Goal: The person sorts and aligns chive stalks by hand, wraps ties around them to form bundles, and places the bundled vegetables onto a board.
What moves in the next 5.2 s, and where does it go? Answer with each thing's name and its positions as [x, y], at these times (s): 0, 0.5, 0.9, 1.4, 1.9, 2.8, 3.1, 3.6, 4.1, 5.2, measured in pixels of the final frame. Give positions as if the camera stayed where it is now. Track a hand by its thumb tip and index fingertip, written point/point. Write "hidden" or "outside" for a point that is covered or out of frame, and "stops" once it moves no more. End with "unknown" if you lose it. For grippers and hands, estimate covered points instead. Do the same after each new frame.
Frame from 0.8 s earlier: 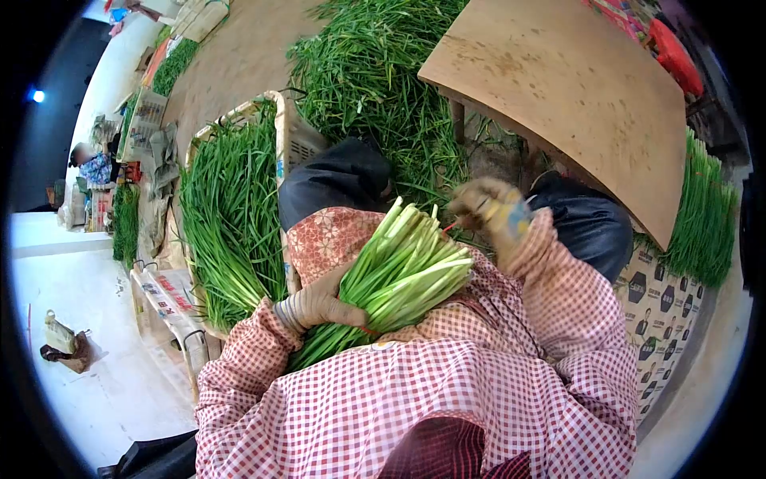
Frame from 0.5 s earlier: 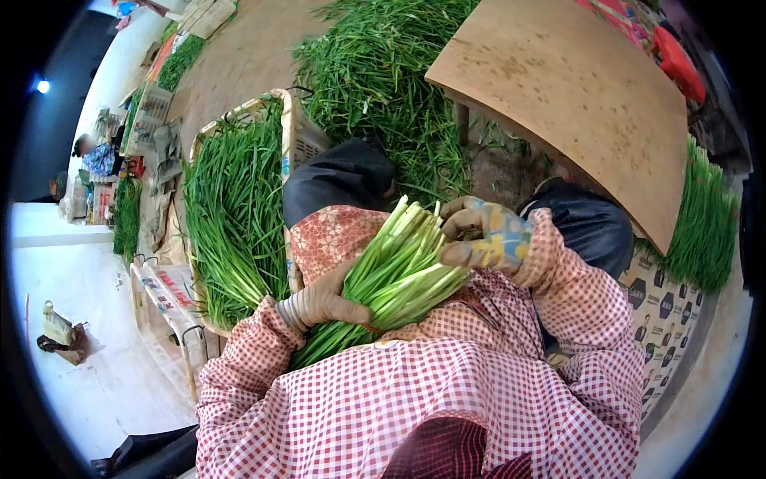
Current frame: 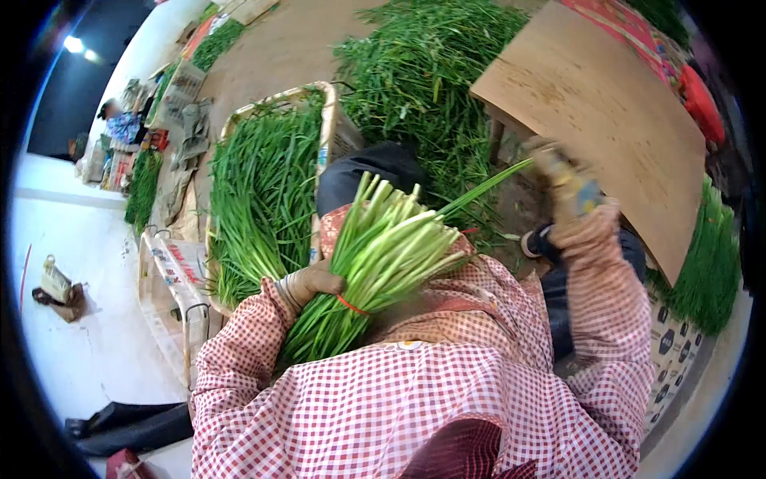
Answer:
chive bundle with red tie: [369, 273] [285, 215] [362, 181] [314, 69] outside [525, 381] [513, 380] [535, 377] [685, 334] [685, 334]
left hand: [337, 286]/[371, 261] [223, 216]/[268, 184] [326, 166]/[380, 153] [242, 20]/outside unknown
right hand: [545, 158]/[537, 155] [439, 210]/[436, 137] [418, 268]/[403, 249] [511, 226]/[523, 139] unknown

